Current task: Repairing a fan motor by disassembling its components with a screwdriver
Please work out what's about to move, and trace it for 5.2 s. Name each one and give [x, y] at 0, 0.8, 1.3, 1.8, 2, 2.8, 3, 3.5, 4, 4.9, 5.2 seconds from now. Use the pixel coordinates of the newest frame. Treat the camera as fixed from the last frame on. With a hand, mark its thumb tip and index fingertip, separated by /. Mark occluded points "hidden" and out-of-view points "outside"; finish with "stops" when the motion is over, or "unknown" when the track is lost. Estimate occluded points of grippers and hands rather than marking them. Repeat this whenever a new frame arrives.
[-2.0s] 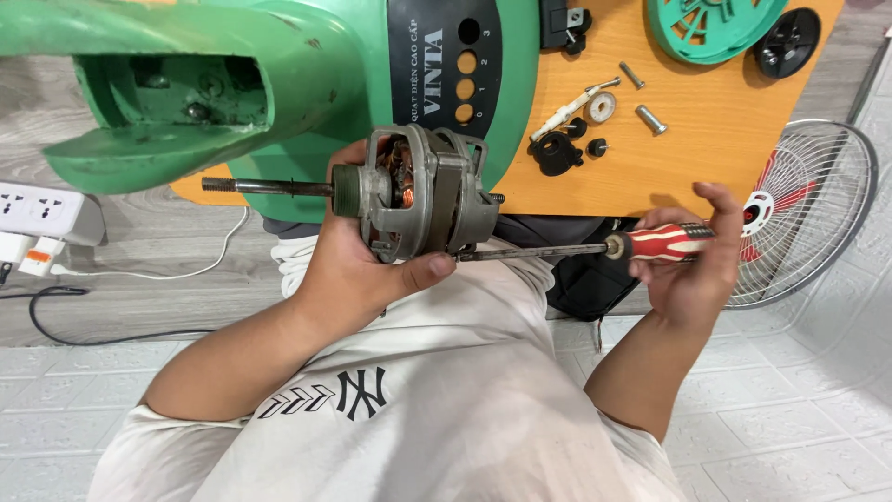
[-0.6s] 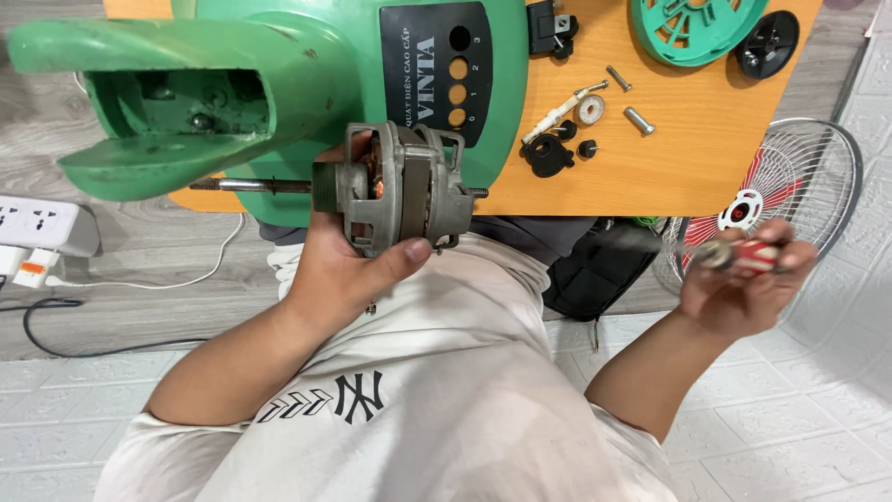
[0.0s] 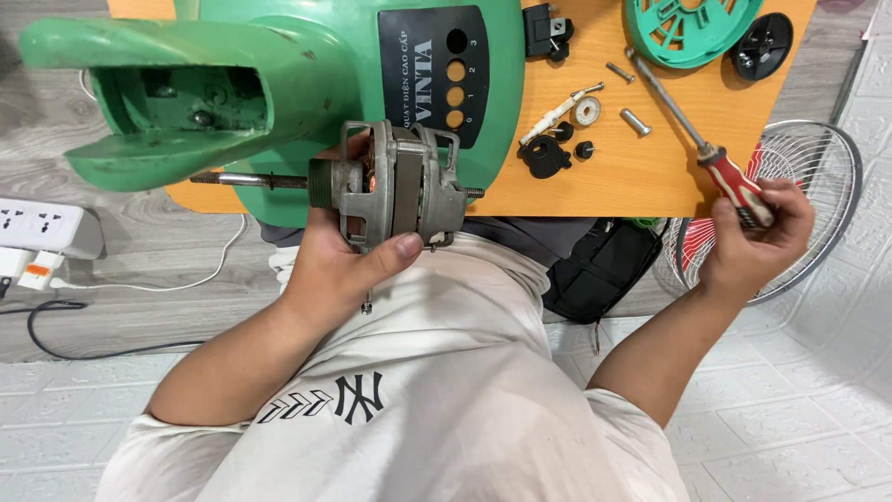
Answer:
grey metal fan motor: [397, 187] [392, 188] [394, 189] [404, 190] [406, 190] [406, 189] [403, 186] [410, 195] [422, 198] [432, 206] [429, 207]
red and white handled screwdriver: [712, 158] [690, 144] stops
long thin metal screw: [440, 245] [436, 245] [437, 249] [444, 248] [445, 249] [445, 248] [439, 244] [445, 252] [451, 256] [469, 262] [468, 264]
left hand: [409, 244]/[367, 141] [408, 245]/[372, 142] [409, 248]/[368, 141] [417, 248]/[373, 139] [418, 250]/[374, 141] [419, 248]/[373, 141] [418, 243]/[374, 142] [428, 250]/[377, 148] [434, 254]/[393, 158] [453, 264]/[400, 163] [453, 269]/[399, 161]
right hand: [721, 199]/[766, 197] [405, 434]/outside [423, 491]/[410, 495] [618, 83]/[623, 70] [629, 43]/[640, 41] [501, 225]/[523, 230] [434, 263]/[454, 231] [446, 244]/[464, 242] [451, 250]/[469, 248] [469, 253]/[486, 255] [467, 267]/[486, 254]

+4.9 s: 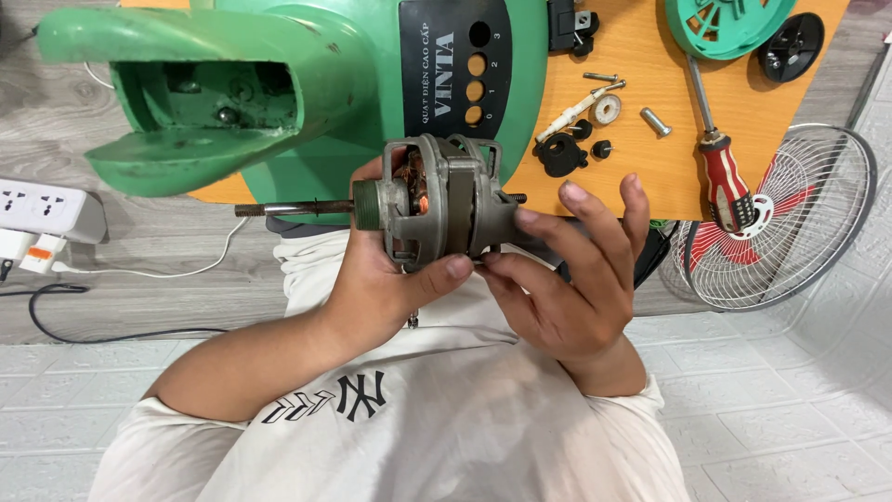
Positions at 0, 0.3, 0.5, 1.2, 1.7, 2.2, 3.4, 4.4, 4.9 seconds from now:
grey metal fan motor: [443, 202] [441, 204] [443, 207] [445, 205] [446, 209] [425, 219] [417, 266] [479, 324] [489, 333]
red and white handled screwdriver: [714, 142] [714, 142] [714, 142] [714, 142] [714, 142] [714, 142] [717, 144] [816, 255] [608, 247]
long thin metal screw: [479, 261] [477, 264] [479, 265] [480, 269] [574, 157] [643, 75] [634, 88] stops
left hand: [464, 264]/[411, 156] [464, 269]/[410, 155] [465, 271]/[408, 160] [465, 269]/[412, 160] [455, 271]/[418, 164] [420, 288]/[398, 165] [339, 292]/[466, 216] [457, 333]/[469, 299] [437, 323]/[481, 312]
right hand: [480, 252]/[498, 254] [478, 266]/[498, 254] [481, 259]/[497, 259] [483, 255]/[503, 264] [510, 286]/[526, 276] [647, 84]/[664, 73] [701, 163]/[734, 134] [790, 281]/[757, 255] [543, 391]/[546, 299]

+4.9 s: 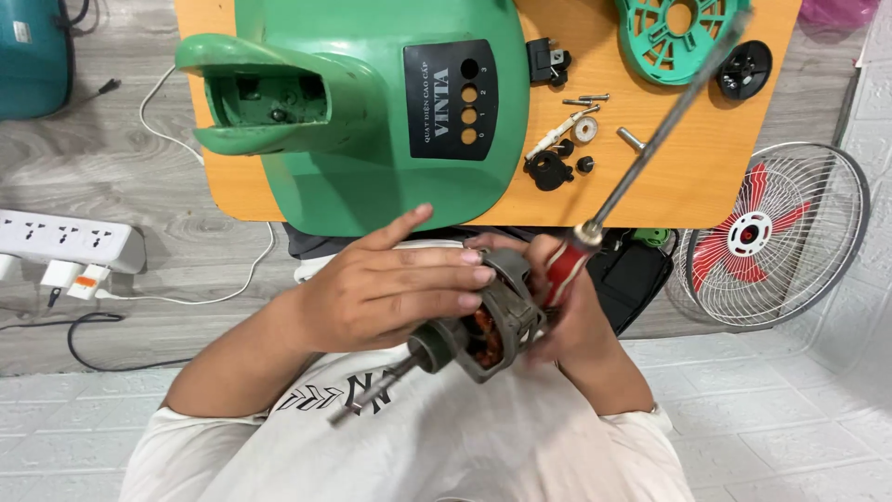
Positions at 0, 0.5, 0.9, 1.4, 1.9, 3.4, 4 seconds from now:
grey metal fan motor: [485, 315] [468, 268] [415, 271] [333, 326] [349, 318] [336, 318] [337, 317]
red and white handled screwdriver: [587, 237] [614, 266] [526, 271] [648, 319] [610, 331] [572, 311] [566, 313]
left hand: [439, 307]/[476, 294] [446, 331]/[408, 207] [422, 337]/[386, 227] [288, 360]/[311, 278] [306, 342]/[321, 282] [293, 342]/[311, 284] [288, 336]/[311, 280]
right hand: [534, 366]/[536, 288] [479, 329]/[532, 268] [465, 331]/[491, 292] [627, 335]/[685, 306] [723, 364]/[757, 337] [664, 343]/[699, 328] [662, 348]/[697, 335]

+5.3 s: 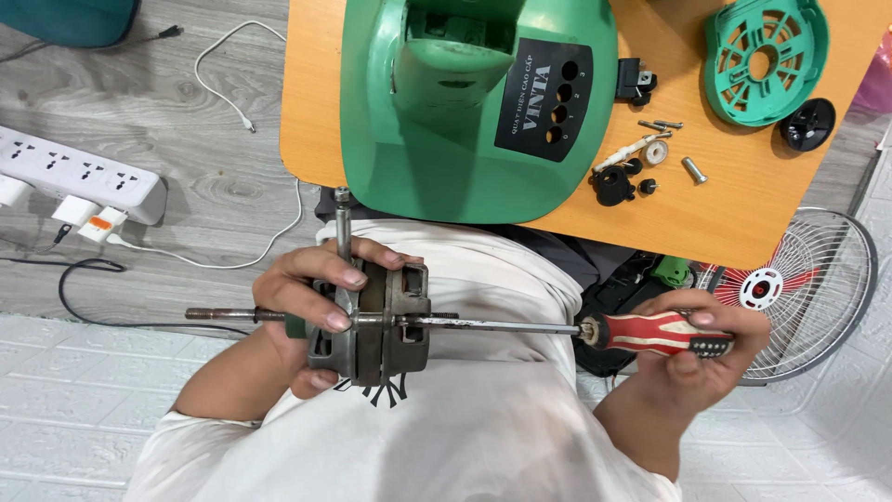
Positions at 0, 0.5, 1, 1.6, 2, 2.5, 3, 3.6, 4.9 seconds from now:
grey metal fan motor: [368, 321] [384, 332] [382, 294] [377, 301] [374, 293] [385, 303] [384, 310] [395, 311] [412, 303]
red and white handled screwdriver: [596, 330] [627, 355] [601, 346] [611, 343] [609, 316] [619, 322] [620, 312] [626, 317] [632, 307]
left hand: [336, 373]/[342, 327] [353, 384]/[364, 335] [336, 306]/[359, 249] [336, 303]/[368, 256] [333, 305]/[365, 240] [347, 324]/[374, 263] [349, 337]/[374, 276] [358, 339]/[387, 280] [379, 331]/[402, 275]
right hand: [685, 358]/[707, 323] [712, 404]/[752, 373] [668, 425]/[719, 424] [664, 383]/[690, 415] [723, 386]/[735, 329] [717, 375]/[758, 371] [721, 364]/[730, 325] [747, 355]/[770, 319] [773, 340]/[761, 290]

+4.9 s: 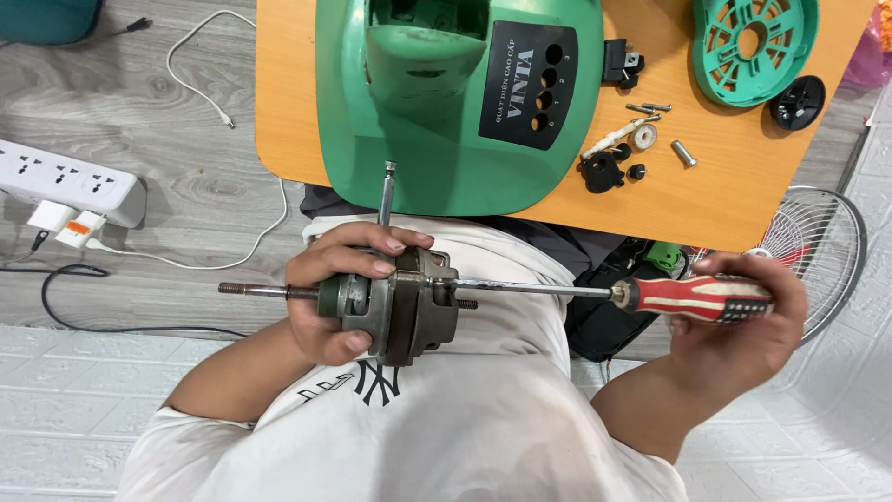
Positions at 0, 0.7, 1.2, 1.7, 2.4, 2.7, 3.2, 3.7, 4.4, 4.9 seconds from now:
grey metal fan motor: [399, 303] [400, 306] [396, 308] [401, 306] [398, 299] [391, 296] [383, 290] [396, 295] [398, 288] [406, 290]
red and white handled screwdriver: [626, 294] [637, 306] [630, 305] [637, 295] [630, 298] [630, 295] [621, 305] [627, 298] [622, 291] [780, 209]
left hand: [366, 333]/[387, 274] [371, 335]/[392, 274] [363, 333]/[388, 273] [371, 336]/[392, 277] [363, 326]/[388, 268] [358, 321]/[383, 263] [343, 314]/[372, 252] [362, 317]/[388, 259] [360, 310]/[389, 251] [372, 310]/[399, 254]
right hand: [768, 324]/[755, 273] [741, 358]/[750, 337] [763, 347]/[822, 267] [796, 333]/[749, 261] [708, 352]/[791, 300] [703, 341]/[787, 311] [684, 355]/[769, 337] [721, 349]/[775, 292] [680, 333]/[734, 327] [797, 266]/[828, 280]

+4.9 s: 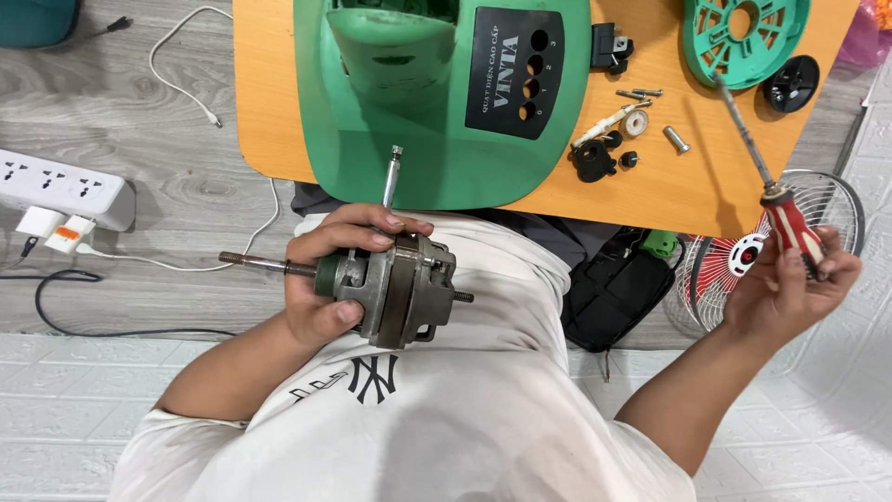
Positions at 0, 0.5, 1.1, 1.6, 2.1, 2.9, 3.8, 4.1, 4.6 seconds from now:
grey metal fan motor: [394, 287] [395, 286] [412, 294] [422, 308] [426, 310] [428, 307] [422, 298] [398, 292] [389, 285]
red and white handled screwdriver: [776, 197] [753, 185] [733, 139] [733, 139] [733, 139] [733, 139] [733, 139] [733, 139] [762, 205]
left hand: [359, 308]/[386, 250] [362, 305]/[389, 250] [387, 329]/[408, 273] [408, 348]/[424, 294] [407, 349]/[429, 295] [436, 354]/[438, 308] [400, 305]/[429, 255] [358, 284]/[406, 241] [342, 265]/[389, 232]
right hand: [795, 254]/[826, 268] [774, 235]/[812, 246] [624, 252]/[632, 244] [466, 308]/[470, 291] [477, 302]/[478, 290] [473, 303]/[478, 287] [515, 287]/[524, 287] [741, 186]/[778, 168] [777, 255]/[815, 235]

